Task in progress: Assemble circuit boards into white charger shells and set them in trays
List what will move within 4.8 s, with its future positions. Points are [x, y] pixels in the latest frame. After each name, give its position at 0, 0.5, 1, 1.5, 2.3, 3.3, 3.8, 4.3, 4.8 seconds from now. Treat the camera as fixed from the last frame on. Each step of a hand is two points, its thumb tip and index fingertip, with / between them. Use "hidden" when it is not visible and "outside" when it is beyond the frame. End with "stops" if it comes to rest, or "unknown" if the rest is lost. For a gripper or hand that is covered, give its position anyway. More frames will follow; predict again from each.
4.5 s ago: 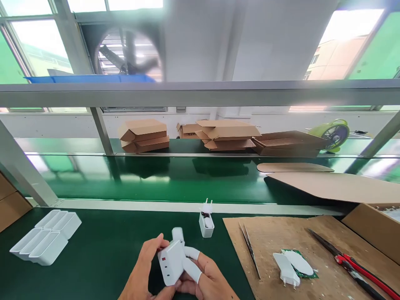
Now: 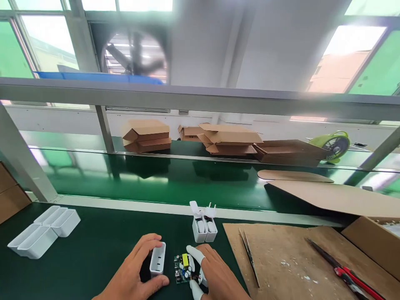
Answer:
white charger shell: [157, 259] [157, 260] [160, 262] [162, 265] [162, 267] [165, 270] [170, 270] stops
green circuit board with white plug cap: [184, 268] [182, 257] [175, 263] [176, 266] [177, 265] [175, 271] [169, 274] [169, 265] [168, 264]
left hand: [160, 274]/[162, 247] [160, 275]/[159, 233] [165, 272]/[164, 237] [165, 273]/[167, 240] [162, 275]/[169, 243] [164, 282]/[171, 246] [169, 283]/[172, 244] [160, 284]/[160, 231] [165, 263]/[164, 256]
right hand: [200, 285]/[186, 258] [194, 278]/[186, 240] [184, 274]/[178, 245] [184, 273]/[180, 246] [194, 286]/[184, 238] [184, 294]/[174, 252] [175, 295]/[163, 269] [184, 282]/[171, 273] [187, 285]/[174, 272]

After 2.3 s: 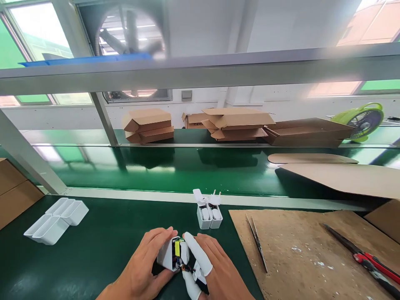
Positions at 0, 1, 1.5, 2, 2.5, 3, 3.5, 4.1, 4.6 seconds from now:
white charger shell: [167, 254] [170, 257] [174, 258] [176, 258] [177, 255] [177, 259] [178, 257] [179, 259] [172, 234]
green circuit board with white plug cap: [180, 253] [179, 258] [171, 262] [172, 252] [171, 251] [171, 254] [171, 252] [171, 238] [171, 228]
left hand: [168, 261]/[172, 231] [170, 267]/[175, 234] [172, 270]/[176, 232] [162, 271]/[164, 220] [170, 250]/[169, 244] [170, 254]/[168, 244] [170, 253]/[168, 242] [174, 270]/[168, 234] [171, 238]/[165, 219]
right hand: [199, 273]/[185, 228] [190, 280]/[178, 240] [182, 279]/[168, 255] [191, 268]/[176, 259] [193, 270]/[179, 258] [187, 268]/[175, 251] [186, 274]/[173, 257] [184, 246]/[172, 247] [230, 229]/[228, 206]

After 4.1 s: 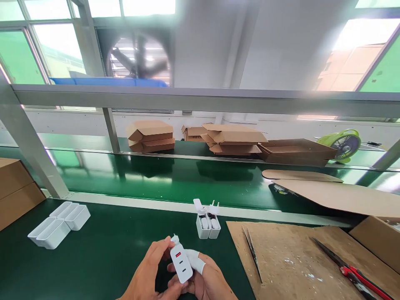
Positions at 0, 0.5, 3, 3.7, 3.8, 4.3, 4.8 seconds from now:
white charger shell: [181, 263] [172, 242] [192, 222] stops
green circuit board with white plug cap: [172, 245] [172, 235] [193, 216] stops
white charger shell: [78, 217] [78, 217] [166, 241] [164, 242] [164, 242] [166, 242] [171, 253]
green circuit board with white plug cap: [281, 190] [281, 190] [253, 184] [187, 267] [187, 268] [188, 256] [189, 255]
left hand: [175, 276]/[171, 240] [171, 246]/[165, 227] [172, 249]/[170, 219] [163, 262]/[165, 219] [164, 263]/[164, 218] [164, 257]/[166, 221] [162, 260]/[175, 231]
right hand: [185, 252]/[173, 254] [227, 238]/[225, 216] [252, 187]/[252, 183] [197, 280]/[190, 246] [203, 293]/[191, 245] [203, 267]/[191, 239] [196, 266]/[187, 244]

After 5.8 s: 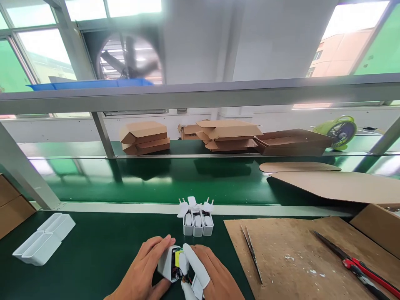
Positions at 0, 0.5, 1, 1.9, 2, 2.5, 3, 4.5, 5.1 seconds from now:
white charger shell: [166, 262] [166, 264] [174, 268] [177, 262] [176, 267] [178, 265] [178, 267] [173, 276] [164, 252]
green circuit board with white plug cap: [179, 262] [178, 262] [171, 267] [171, 261] [170, 266] [170, 263] [169, 264] hidden [163, 246]
left hand: [160, 268]/[171, 239] [157, 272]/[170, 240] [169, 277]/[175, 238] [171, 287]/[158, 231] [170, 280]/[166, 238] [167, 269]/[173, 253] [167, 269]/[170, 248] outside/[159, 248] [167, 257]/[158, 226]
right hand: [198, 281]/[182, 250] [198, 282]/[180, 241] [192, 274]/[177, 259] [188, 278]/[173, 273] [190, 279]/[174, 270] [194, 288]/[175, 269] [182, 292]/[170, 267] [179, 264]/[167, 270] [190, 264]/[181, 249]

